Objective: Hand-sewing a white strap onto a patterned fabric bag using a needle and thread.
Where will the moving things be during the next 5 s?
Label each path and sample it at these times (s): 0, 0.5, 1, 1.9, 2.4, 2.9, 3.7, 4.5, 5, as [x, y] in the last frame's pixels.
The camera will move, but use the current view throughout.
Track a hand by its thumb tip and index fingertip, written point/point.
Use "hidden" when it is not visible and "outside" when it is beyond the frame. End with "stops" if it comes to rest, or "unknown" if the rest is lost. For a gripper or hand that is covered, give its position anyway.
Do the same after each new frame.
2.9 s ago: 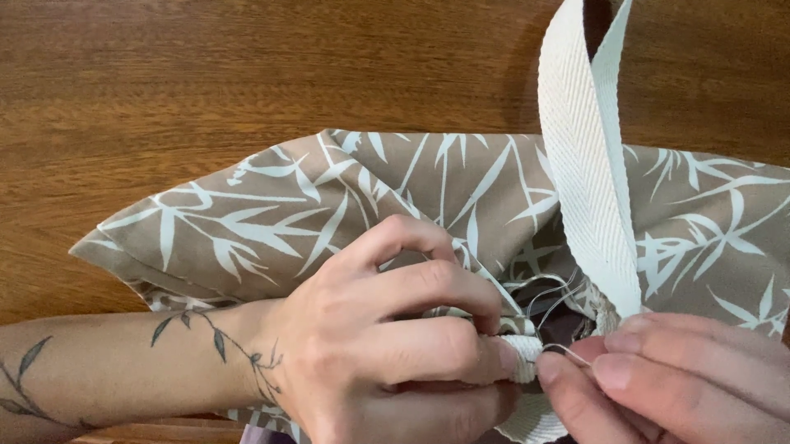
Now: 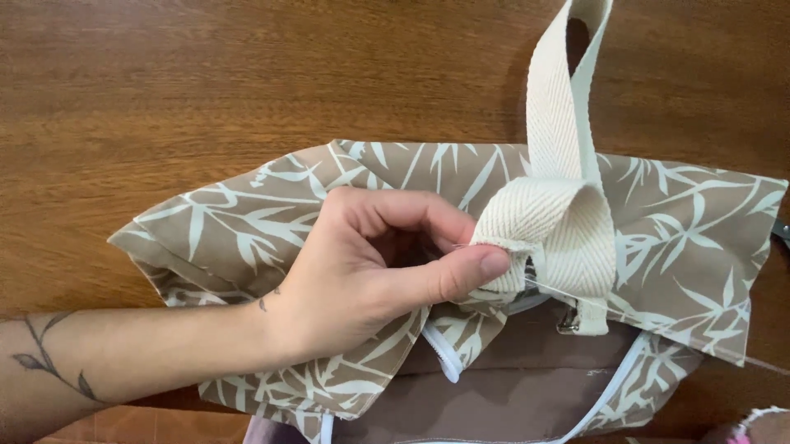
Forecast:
brown leaf-patterned fabric bag: [444, 302] [465, 315] [457, 322] [449, 298] [450, 294] [450, 300] [453, 264] stops
white herringbone strap: [558, 185] [580, 183] [564, 191] [555, 191] [555, 191] [557, 184] [573, 234] [568, 227] [573, 235]
sewing needle with white thread: hidden hidden [581, 297] [535, 289] [529, 285] [521, 278] hidden [546, 368] [576, 438]
left hand: [495, 265]/[492, 268] [495, 267]/[490, 264] [484, 289]/[489, 267] [488, 295]/[483, 275] [487, 297]/[486, 275] [490, 293]/[497, 259] [509, 379]/[505, 370] [465, 372]/[487, 385] [508, 371]/[461, 381]

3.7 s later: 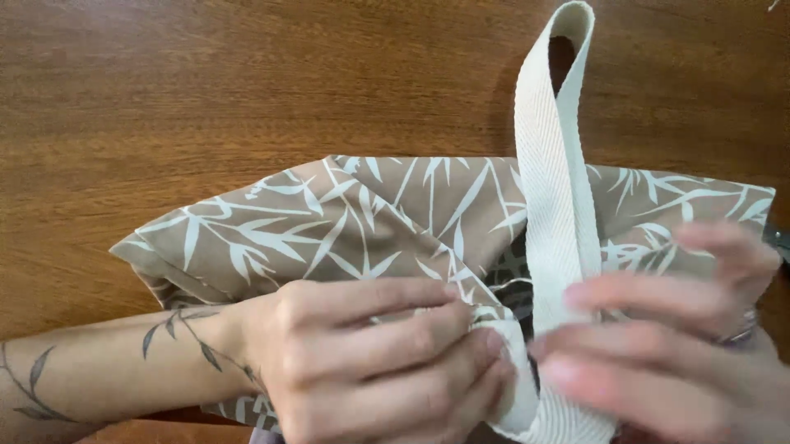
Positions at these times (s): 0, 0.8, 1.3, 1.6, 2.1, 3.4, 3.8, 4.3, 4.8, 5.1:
brown leaf-patterned fabric bag: [444, 265] [439, 271] [445, 270] [446, 267] [443, 262] [458, 266] [448, 282] [440, 279] [434, 280] [434, 280]
white herringbone strap: [558, 234] [556, 230] [560, 237] [561, 237] [558, 231] [559, 236] [558, 265] [554, 259] stops
sewing needle with white thread: hidden [538, 369] [568, 437] [570, 349] [535, 331] [522, 325] hidden hidden hidden hidden
left hand: [497, 375]/[495, 368] [457, 371]/[480, 385] [499, 370]/[454, 380] [503, 364]/[465, 375] [489, 369]/[479, 370] [498, 364]/[487, 362] [512, 318]/[520, 300] [509, 314]/[519, 293] [507, 322]/[517, 295] [507, 322]/[519, 298]
right hand: [630, 434]/[564, 373] [524, 363]/[542, 349] outside/[677, 430] [596, 372]/[581, 361] [524, 311]/[542, 343] [520, 318]/[525, 345] [548, 314]/[538, 286] [540, 291]/[546, 290] [536, 298]/[550, 298] [534, 300]/[543, 295]

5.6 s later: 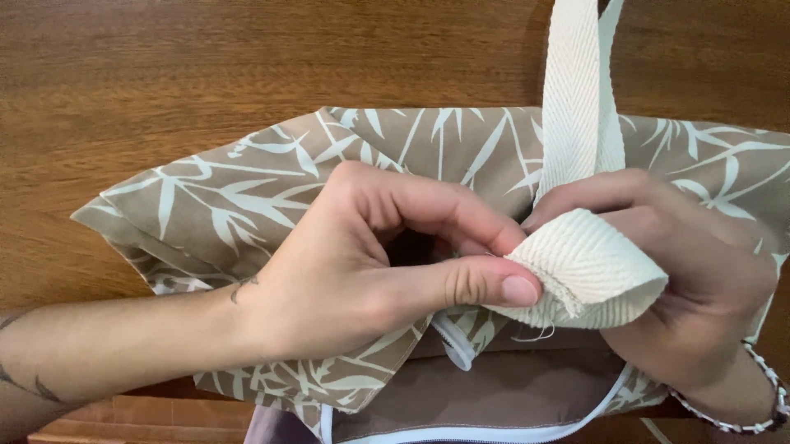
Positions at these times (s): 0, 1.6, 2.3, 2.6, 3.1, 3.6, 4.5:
brown leaf-patterned fabric bag: [432, 253] [471, 310] [439, 289] [436, 282] [438, 276] [435, 271] [435, 269]
white herringbone strap: [578, 224] [612, 147] [574, 167] [574, 166] [577, 166] [577, 167] [569, 165]
sewing needle with white thread: hidden hidden [545, 285] [542, 283] [543, 279] [542, 280] [525, 275]
left hand: [522, 299]/[535, 270] [503, 237]/[500, 224] [497, 288]/[495, 257] [496, 284]/[495, 254] [501, 288]/[500, 253] [499, 286]/[498, 252] [498, 282]/[505, 239]
right hand: [552, 268]/[560, 256] outside [566, 243]/[574, 292] [569, 235]/[577, 287] [572, 242]/[565, 284] [573, 250]/[566, 284] [571, 248]/[545, 271]

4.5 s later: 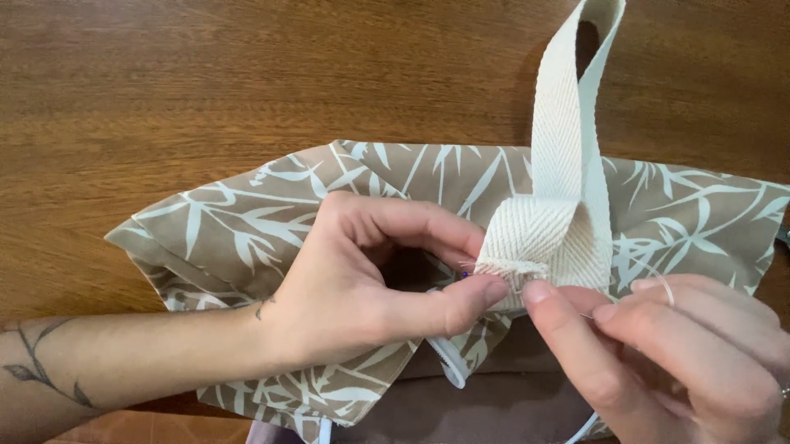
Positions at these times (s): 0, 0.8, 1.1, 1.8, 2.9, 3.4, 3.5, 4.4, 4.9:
brown leaf-patterned fabric bag: [444, 284] [468, 278] [452, 269] [459, 261] [464, 260] [460, 254] [459, 254] [458, 250] [479, 264]
white herringbone strap: [558, 200] [591, 240] [577, 222] [581, 224] [582, 224] [579, 221] [578, 221] [576, 222] [586, 225]
sewing needle with white thread: [521, 292] hidden hidden [519, 325] [548, 346] [530, 340] [529, 342] [523, 341] hidden
left hand: [498, 296]/[505, 260] [542, 395]/[507, 393] [516, 392]/[466, 393] [507, 383]/[516, 374] [510, 384]/[505, 374] [515, 371]/[498, 367] [517, 368]/[500, 365] [508, 372]/[499, 369] [508, 385]/[517, 371]
right hand: [561, 270]/[538, 289] [665, 337]/[680, 338] [581, 400]/[581, 371] [557, 351]/[534, 323] [556, 342]/[565, 346] [531, 294]/[557, 336] [532, 301]/[566, 336] [522, 293]/[563, 342] [531, 307]/[516, 333]

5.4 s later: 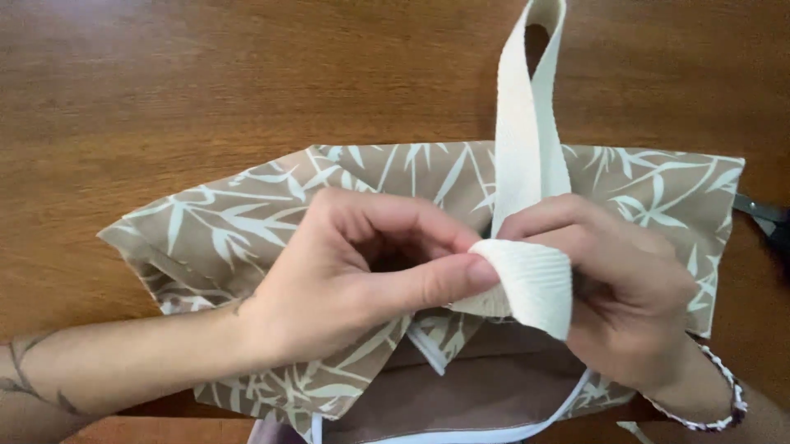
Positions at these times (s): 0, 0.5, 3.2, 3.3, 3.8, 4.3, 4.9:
brown leaf-patterned fabric bag: [432, 314] [426, 310] [428, 273] [423, 268] [413, 265] stops
white herringbone strap: [528, 191] [521, 188] [522, 171] [518, 167] [508, 166] stops
sewing needle with white thread: hidden hidden hidden [573, 319] [507, 270] stops
left hand: [484, 279]/[491, 270] [478, 281]/[490, 265] [458, 287]/[457, 237] [456, 283]/[455, 233] [457, 283]/[461, 239] stops
right hand: [509, 284]/[506, 260] [500, 287]/[506, 263] [749, 248]/[703, 270] [632, 311]/[614, 300] [570, 234]/[531, 269] [584, 239]/[528, 266] [554, 227]/[519, 266]

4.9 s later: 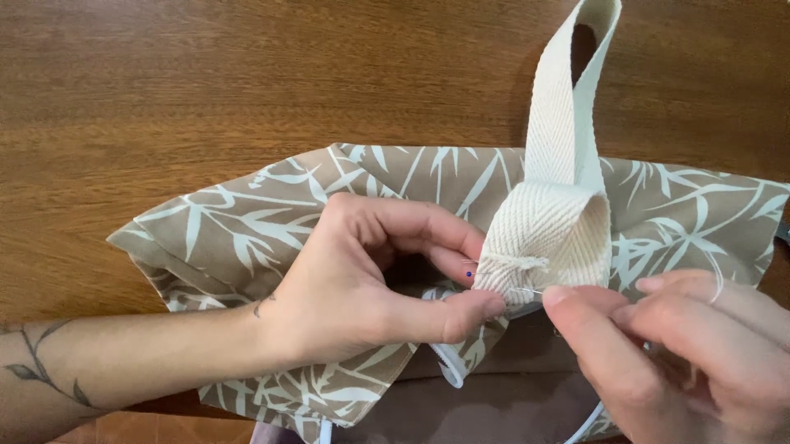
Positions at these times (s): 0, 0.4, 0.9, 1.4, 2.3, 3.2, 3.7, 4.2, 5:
brown leaf-patterned fabric bag: [444, 290] [446, 288] [446, 288] [450, 288] [451, 268] [457, 266] [473, 269] [469, 268] [467, 267]
white herringbone strap: [558, 187] [558, 187] [558, 189] [561, 188] [566, 229] [567, 229] [580, 232] stops
sewing needle with white thread: [533, 291] [527, 289] [518, 283] [515, 277] hidden [508, 351] [587, 373] [532, 326] [517, 353]
left hand: [494, 313]/[495, 265] [492, 311]/[492, 261] [489, 307]/[493, 256] [486, 299]/[489, 257] [488, 411]/[506, 377] [486, 386]/[479, 381] [490, 385]/[481, 376] [487, 377]/[478, 373] [485, 376]/[481, 374]
right hand: [592, 253]/[554, 295] [583, 252]/[549, 295] [552, 275]/[532, 293] [554, 267]/[538, 274] [564, 419]/[542, 397] [504, 364]/[513, 356] [640, 396]/[628, 384] [580, 366]/[551, 334] [535, 298]/[519, 356]

